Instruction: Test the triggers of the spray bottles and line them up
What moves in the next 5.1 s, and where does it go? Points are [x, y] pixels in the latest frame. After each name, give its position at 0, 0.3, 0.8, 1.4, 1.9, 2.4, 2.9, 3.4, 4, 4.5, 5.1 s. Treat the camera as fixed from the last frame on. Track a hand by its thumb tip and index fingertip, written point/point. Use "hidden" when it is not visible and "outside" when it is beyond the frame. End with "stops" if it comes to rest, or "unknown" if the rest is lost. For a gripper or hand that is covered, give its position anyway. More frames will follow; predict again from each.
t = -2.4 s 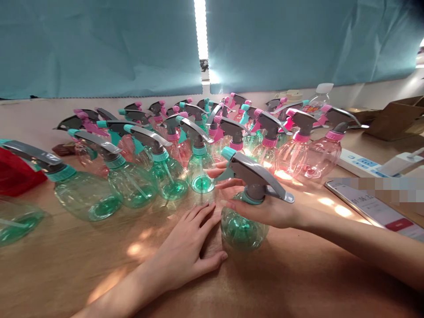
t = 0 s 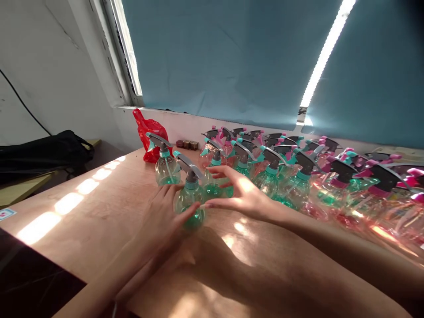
green spray bottle with gray and teal trigger: [189, 199] [187, 183] [188, 176] [189, 171] [190, 168] stops
green spray bottle with gray and teal trigger: [215, 174] [215, 174] [212, 174] [212, 174] [222, 198] [293, 240] [343, 241] [351, 241] [366, 241] stops
left hand: [197, 201]/[186, 190] [193, 185]/[181, 176] [194, 177]/[183, 173] [195, 172]/[184, 168] [204, 181]/[196, 176] unknown
right hand: [205, 204]/[206, 171] [217, 156]/[216, 150] [210, 147]/[214, 144] [209, 149]/[213, 145] [220, 165]/[222, 160] [324, 235]/[305, 201] [370, 217]/[359, 205] [381, 202]/[402, 208] [373, 207]/[348, 192] [377, 207]/[363, 204] [374, 207]/[349, 194]

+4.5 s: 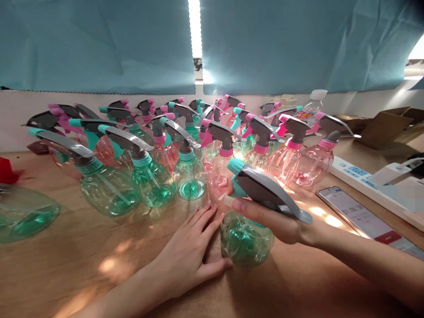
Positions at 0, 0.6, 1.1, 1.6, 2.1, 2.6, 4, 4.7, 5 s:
right hand: [231, 204]/[227, 197] [225, 209]/[209, 191] [228, 207]/[216, 188] [227, 207]/[216, 193] [225, 209]/[218, 203] [225, 210]/[206, 178] [230, 210]/[208, 187] [243, 214]/[233, 204] [239, 214]/[215, 195]

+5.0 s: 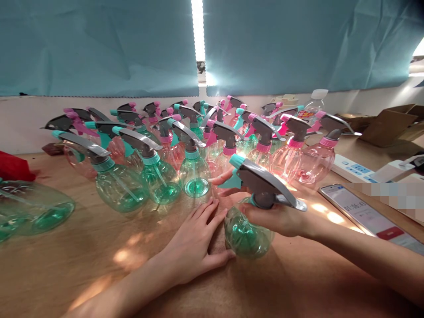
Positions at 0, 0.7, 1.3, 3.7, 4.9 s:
right hand: [242, 207]/[220, 189] [235, 206]/[213, 183] [232, 207]/[212, 174] unknown

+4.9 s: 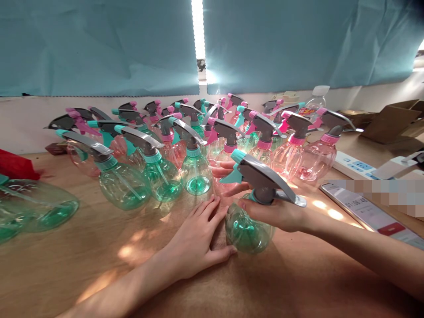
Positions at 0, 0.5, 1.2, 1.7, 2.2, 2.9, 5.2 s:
left hand: [236, 252]/[232, 207] [236, 253]/[232, 207] [235, 253]/[230, 205] [226, 253]/[225, 211] [223, 253]/[223, 212] [224, 252]/[222, 212] unknown
right hand: [237, 201]/[215, 171] [237, 199]/[216, 171] [237, 199]/[217, 178] [240, 201]/[223, 195] [239, 203]/[220, 192] [241, 201]/[211, 171] [244, 201]/[229, 185]

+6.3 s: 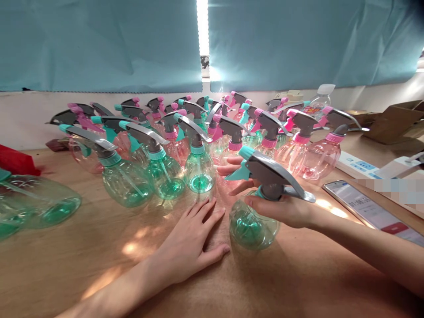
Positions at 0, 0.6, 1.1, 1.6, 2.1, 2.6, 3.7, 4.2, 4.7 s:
green spray bottle with gray and teal trigger: [256, 213] [255, 212] [255, 212] [256, 212] [256, 213] [256, 214] [237, 228] [150, 289] [62, 262]
left hand: [228, 248]/[226, 210] [228, 250]/[226, 210] [227, 248]/[225, 210] [228, 249]/[226, 210] [227, 249]/[226, 210] [227, 249]/[227, 211] [240, 259]/[229, 202] unknown
right hand: [246, 198]/[224, 161] [246, 199]/[221, 160] [246, 196]/[219, 163] [244, 196]/[219, 163] [245, 198]/[223, 162] [244, 197]/[226, 175] [219, 209]/[209, 177] outside/[94, 231] outside/[9, 226]

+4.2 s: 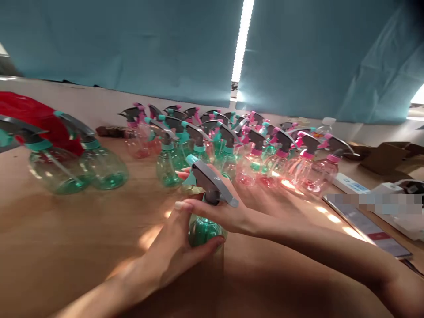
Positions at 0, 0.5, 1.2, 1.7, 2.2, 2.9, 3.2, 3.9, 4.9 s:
green spray bottle with gray and teal trigger: [207, 221] [133, 207] [136, 169] [136, 167] [136, 162] stops
green spray bottle with gray and teal trigger: [169, 161] [169, 161] [166, 164] [167, 169] [184, 218] [265, 224] [273, 215] [271, 201] [272, 199]
right hand: [173, 209]/[181, 178] [131, 191]/[137, 166] [155, 139]/[157, 128] [155, 143]/[156, 132] [163, 185]/[161, 172] [281, 226]/[263, 185] [275, 192]/[264, 179] [266, 173]/[263, 173] [265, 176]/[261, 162]

